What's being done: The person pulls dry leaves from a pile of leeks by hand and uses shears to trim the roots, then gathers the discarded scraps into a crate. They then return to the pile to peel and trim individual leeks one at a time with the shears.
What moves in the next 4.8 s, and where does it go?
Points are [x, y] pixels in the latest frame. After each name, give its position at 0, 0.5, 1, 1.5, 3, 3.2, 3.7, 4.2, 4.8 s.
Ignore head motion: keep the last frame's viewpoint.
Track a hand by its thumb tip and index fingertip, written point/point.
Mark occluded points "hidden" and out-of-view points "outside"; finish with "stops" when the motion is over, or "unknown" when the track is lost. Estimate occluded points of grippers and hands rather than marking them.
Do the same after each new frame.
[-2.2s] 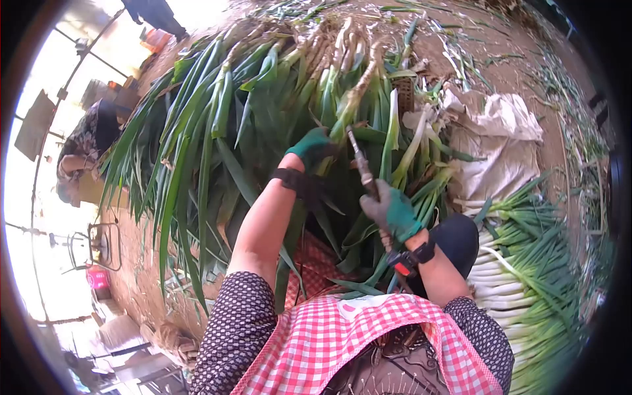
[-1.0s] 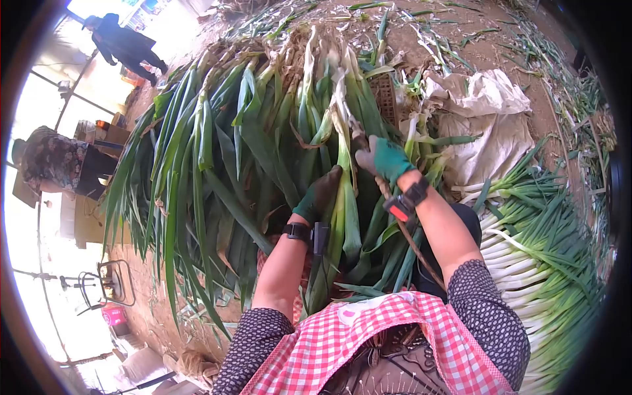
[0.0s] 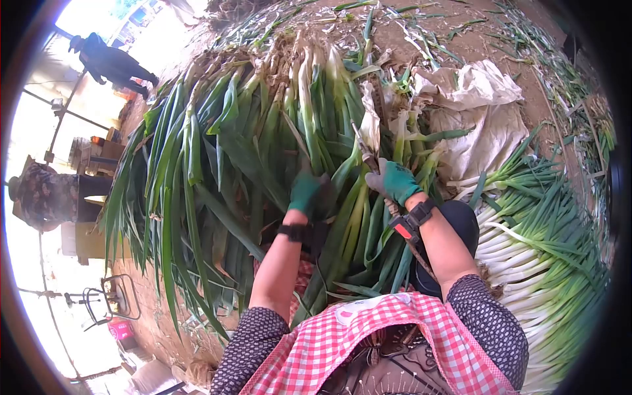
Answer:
metal trimming tool with hose: [370, 160] [326, 179] [307, 118] [311, 132] [334, 177] [311, 149] [329, 185] [294, 134] [295, 145]
slender leek: [311, 143] [302, 145] [302, 144] [314, 155] [339, 146] stops
leek with long white stem: hidden hidden hidden hidden [299, 138] [294, 138] [286, 147] [302, 163] [310, 171]
left hand: [326, 172]/[314, 163] [306, 183]/[303, 179] [309, 197]/[307, 184] [326, 214]/[326, 205] [325, 172]/[320, 164] [328, 182]/[325, 172] [291, 172]/[305, 170] [307, 193]/[324, 197] [317, 198]/[330, 204]
right hand: [370, 177]/[380, 173] [335, 200]/[344, 188] [311, 136]/[319, 133] [320, 149]/[327, 144] [342, 196]/[349, 183] [321, 169]/[329, 160] [336, 204]/[344, 190] [298, 148]/[310, 145] [298, 145]/[311, 141]

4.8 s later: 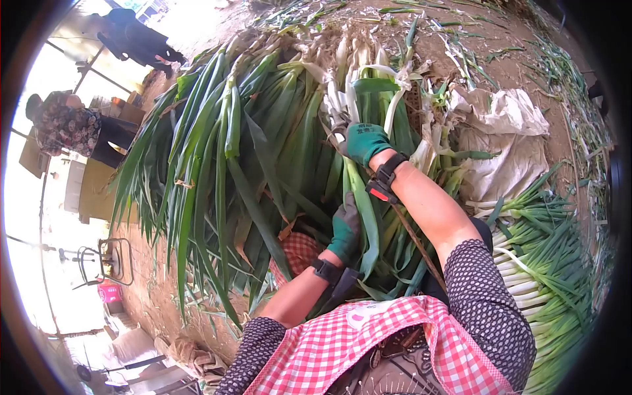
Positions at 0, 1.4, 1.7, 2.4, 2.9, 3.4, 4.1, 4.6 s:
metal trimming tool with hose: [338, 136] [387, 182] [385, 181] [384, 165] [387, 167] [389, 173] [384, 171] [384, 171]
leek with long white stem: [350, 166] [358, 137] [358, 137] [358, 137] hidden hidden hidden hidden
leek with peeling white sheath: hidden [357, 143] [361, 151] [355, 152] [368, 166] stops
thick leafy leek: hidden hidden hidden hidden hidden hidden [205, 94] [236, 101]
left hand: [351, 194]/[361, 203] [367, 171]/[362, 161] [371, 173]/[364, 167] [350, 159]/[357, 168] [375, 193]/[366, 185] [256, 104]/[250, 102] [229, 110]/[199, 90] [227, 132]/[217, 125]
right hand: [342, 137]/[354, 136] [388, 206]/[398, 201] [387, 202]/[399, 195] [387, 186]/[397, 180] [388, 190]/[401, 182] [393, 197]/[401, 186] [387, 193]/[391, 182] [384, 194]/[393, 181]

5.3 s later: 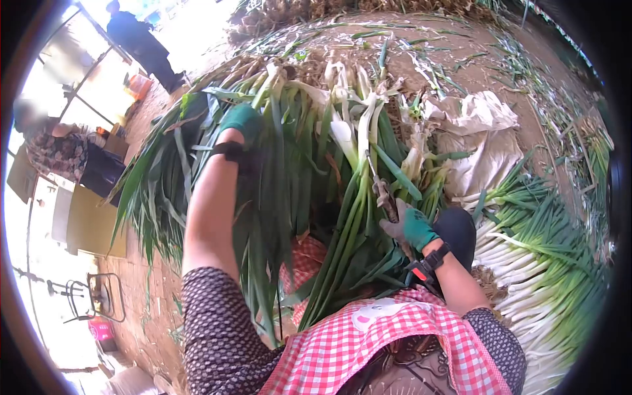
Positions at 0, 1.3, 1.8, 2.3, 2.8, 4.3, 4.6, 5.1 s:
metal trimming tool with hose: [383, 197] [372, 153] [373, 143] [375, 169] [382, 178] [369, 169] [388, 169] [390, 174]
thin green leek: [255, 107] [355, 158] [359, 169] [358, 167] [358, 167] hidden hidden hidden
thick leafy leek: [272, 104] [271, 117] [271, 117] [271, 117] [289, 132] [342, 171] [352, 162] [352, 162]
left hand: [263, 119]/[251, 120] [360, 169]/[359, 171] [363, 179]/[357, 170] [340, 163]/[327, 159] [297, 144]/[279, 149] [336, 175]/[338, 168] [318, 148]/[315, 145] [224, 124]/[200, 126]
right hand: [383, 221]/[394, 200] [373, 164]/[383, 150] [373, 146]/[381, 134] [376, 180]/[384, 157] [384, 195]/[389, 171] [370, 185]/[367, 169] [390, 185]/[386, 174] [394, 199]/[392, 177]

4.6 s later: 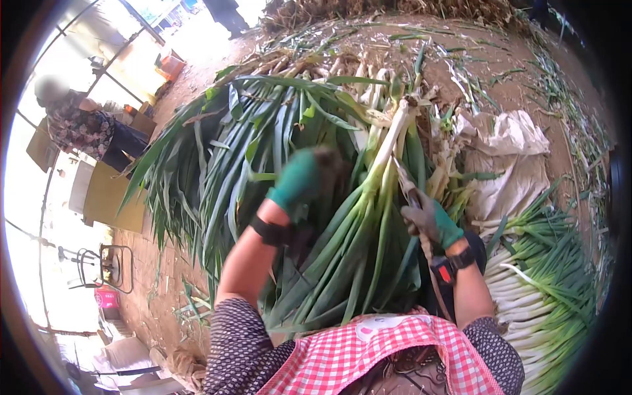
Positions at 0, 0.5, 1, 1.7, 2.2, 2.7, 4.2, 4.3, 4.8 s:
metal trimming tool with hose: [408, 190] [409, 197] [406, 198] [387, 141] hidden hidden [363, 139] [363, 139] [374, 145]
leek with brown stem: hidden hidden hidden [200, 102] [190, 110] [197, 108] [199, 151] [200, 143] [281, 159]
left hand: [335, 163]/[333, 158] [245, 123]/[221, 122] [238, 125]/[228, 130] [223, 123]/[203, 108] [195, 129]/[178, 113] [201, 131]/[192, 124] [200, 158]/[187, 152] [206, 165]/[192, 156] [277, 194]/[286, 172]
right hand: [406, 211]/[404, 196] [407, 227]/[410, 201] [401, 224]/[404, 200] [377, 165]/[388, 135] [223, 117]/[206, 109] [213, 132]/[213, 133] [411, 225]/[417, 200] [408, 222]/[418, 195] [375, 173]/[392, 154]

